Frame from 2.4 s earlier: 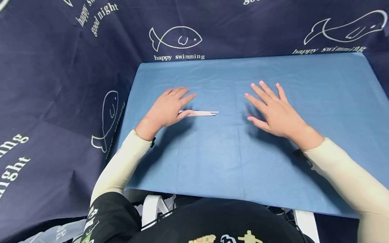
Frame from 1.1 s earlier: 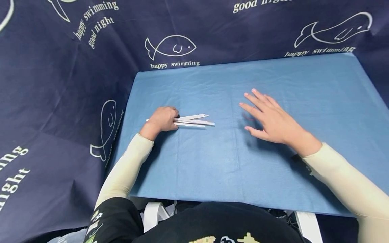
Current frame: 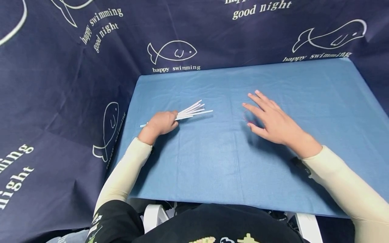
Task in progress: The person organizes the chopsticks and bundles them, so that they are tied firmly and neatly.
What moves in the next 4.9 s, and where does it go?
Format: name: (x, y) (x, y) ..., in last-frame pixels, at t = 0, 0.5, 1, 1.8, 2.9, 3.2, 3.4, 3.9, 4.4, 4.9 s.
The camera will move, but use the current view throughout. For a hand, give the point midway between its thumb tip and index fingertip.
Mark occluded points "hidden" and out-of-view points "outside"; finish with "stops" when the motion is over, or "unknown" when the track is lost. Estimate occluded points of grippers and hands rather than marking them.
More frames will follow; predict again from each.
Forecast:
bundle of white chopsticks: (179, 116) (179, 114) (183, 114) (198, 119) (201, 121) (201, 119) (199, 119) (193, 119) (194, 119) (199, 116)
left hand: (179, 120) (179, 117) (183, 115) (198, 119) (202, 121) (205, 120) (213, 118) (221, 118) (221, 117) (215, 117)
right hand: (250, 114) (249, 108) (250, 102) (231, 101) (225, 105) (225, 102) (225, 101) (220, 106) (222, 104) (226, 96)

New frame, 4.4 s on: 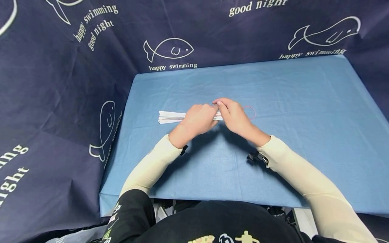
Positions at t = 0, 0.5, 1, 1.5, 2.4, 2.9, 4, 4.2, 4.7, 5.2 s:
bundle of white chopsticks: (191, 117) (197, 113) (201, 109) (203, 109) (207, 104) (210, 105) (211, 109) (210, 112) (210, 111) (203, 108)
left hand: (219, 114) (213, 114) (200, 114) (194, 116) (195, 106) (194, 107) (200, 111) (204, 115) (198, 116) (188, 115)
right hand: (220, 102) (223, 94) (230, 89) (232, 88) (234, 92) (232, 113) (235, 111) (235, 113) (237, 112) (249, 118)

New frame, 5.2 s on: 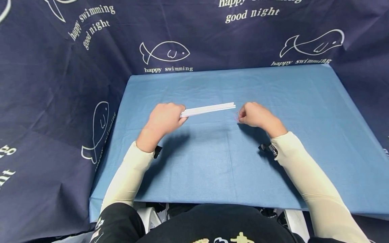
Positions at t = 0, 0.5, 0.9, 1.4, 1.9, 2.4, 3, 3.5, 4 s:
bundle of white chopsticks: (200, 110) (201, 111) (201, 111) (202, 114) (200, 113) (199, 112) (198, 108) (197, 105) (194, 102)
red rubber band: (239, 120) (239, 119) (238, 112) (230, 109) (227, 112) (225, 109) (227, 109) (225, 106) (224, 103)
right hand: (244, 121) (246, 123) (245, 112) (240, 106) (237, 107) (235, 110) (239, 116) (236, 116) (232, 117)

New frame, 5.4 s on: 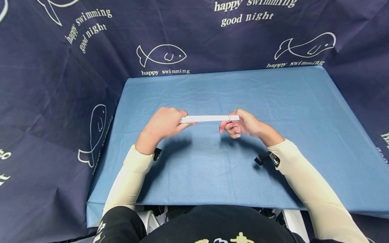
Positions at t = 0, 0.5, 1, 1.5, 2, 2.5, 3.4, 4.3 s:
bundle of white chopsticks: (202, 119) (204, 117) (189, 103) (186, 103) (190, 108) (195, 121) (198, 123) (189, 109)
red rubber band: (229, 119) (229, 116) (219, 103) (217, 105) (218, 108) (221, 117) (224, 119) (218, 105)
left hand: (191, 125) (190, 124) (178, 114) (177, 113) (180, 118) (183, 128) (184, 128) (176, 118)
right hand: (231, 123) (237, 121) (235, 113) (227, 119) (224, 122) (227, 121) (224, 124) (227, 114)

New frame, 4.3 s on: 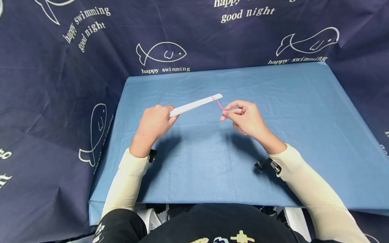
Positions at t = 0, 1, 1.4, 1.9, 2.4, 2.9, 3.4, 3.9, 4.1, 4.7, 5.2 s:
bundle of white chopsticks: (189, 107) (190, 107) (191, 113) (191, 110) (192, 110) (191, 111) (193, 115) (194, 116) (195, 118) (192, 110) (192, 110)
red rubber band: (218, 103) (219, 105) (218, 109) (221, 106) (221, 104) (218, 106) (221, 111) (222, 112) (224, 115) (221, 106) (221, 105)
right hand: (228, 112) (225, 119) (229, 120) (234, 111) (230, 113) (226, 116) (229, 115) (232, 117) (233, 118) (231, 113) (226, 113)

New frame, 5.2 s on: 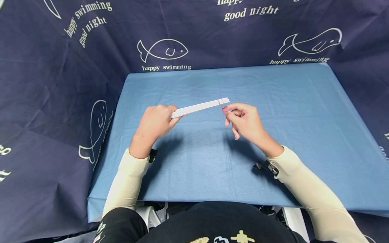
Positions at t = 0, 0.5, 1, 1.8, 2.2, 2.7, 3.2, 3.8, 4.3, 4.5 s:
bundle of white chopsticks: (193, 109) (197, 116) (206, 127) (200, 118) (198, 118) (196, 116) stops
red rubber band: (222, 104) (224, 114) (234, 128) (228, 113) (227, 114) (225, 111) (224, 112) (224, 108) stops
left hand: (180, 118) (182, 122) (188, 128) (183, 123) (181, 121) stops
right hand: (227, 113) (230, 121) (240, 129) (240, 109) (240, 108) (242, 109) (237, 109) (242, 107) (245, 113) (243, 116)

